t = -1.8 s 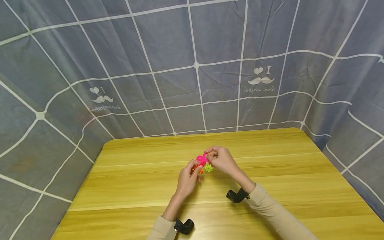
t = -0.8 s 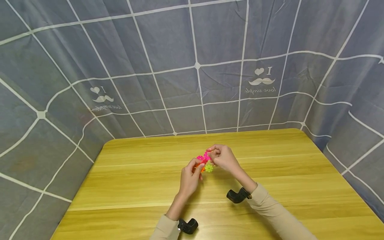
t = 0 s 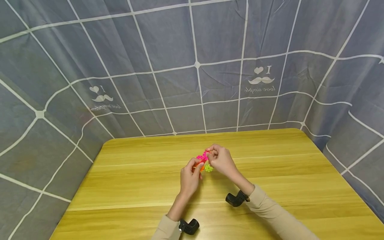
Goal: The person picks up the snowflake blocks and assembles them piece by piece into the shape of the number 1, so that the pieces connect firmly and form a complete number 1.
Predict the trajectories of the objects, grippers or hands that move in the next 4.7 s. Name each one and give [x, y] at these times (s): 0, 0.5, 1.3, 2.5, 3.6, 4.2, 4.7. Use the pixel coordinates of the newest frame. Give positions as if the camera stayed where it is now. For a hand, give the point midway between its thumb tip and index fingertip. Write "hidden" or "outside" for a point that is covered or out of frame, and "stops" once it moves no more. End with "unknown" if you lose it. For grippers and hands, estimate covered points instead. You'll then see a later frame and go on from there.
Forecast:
multicolored snowflake block chain: [200, 169] [196, 164] [190, 165] [193, 173] [193, 174] stops
pink snowflake block: [206, 155] [206, 155] [198, 153] [197, 154] [199, 157] stops
pink snowflake block: [200, 159] [200, 159] [200, 159] [201, 158] [205, 153] stops
left hand: [202, 163] [202, 161] [196, 158] [195, 157] [197, 160] [199, 161] [200, 161]
right hand: [205, 154] [204, 151] [205, 151] [199, 159] [204, 152] stops

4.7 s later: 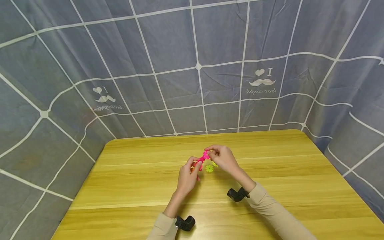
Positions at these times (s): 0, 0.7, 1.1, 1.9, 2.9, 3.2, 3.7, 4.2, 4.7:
pink snowflake block: [206, 155] [207, 159] [208, 159] [208, 159] [206, 156] [204, 154] [200, 154] stops
right hand: [204, 152] [204, 156] [206, 157] [207, 157] [206, 152] [207, 151] [213, 153] [214, 159] [213, 164]

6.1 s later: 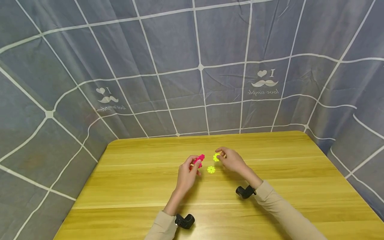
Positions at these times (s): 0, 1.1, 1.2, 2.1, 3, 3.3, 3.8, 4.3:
multicolored snowflake block chain: [196, 170] [197, 174] [197, 174] [198, 174] [199, 175] [195, 185] [191, 189] [189, 188]
yellow snowflake block: [217, 157] [208, 153] [207, 154] [209, 156] [207, 156] [206, 155] [205, 156] [202, 154]
right hand: [214, 155] [206, 151] [205, 151] [206, 153] [205, 153] [205, 153] [204, 153] [207, 150]

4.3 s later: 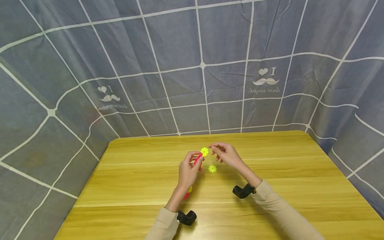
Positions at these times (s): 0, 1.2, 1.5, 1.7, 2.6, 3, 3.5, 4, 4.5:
yellow snowflake block: [212, 169] [211, 169] [211, 169] [211, 169] [211, 156] [210, 149] [209, 147] [209, 149] [209, 151]
right hand: [209, 148] [208, 169] [209, 170] [210, 171] [208, 156] [208, 147] [208, 144] [206, 146] [207, 148]

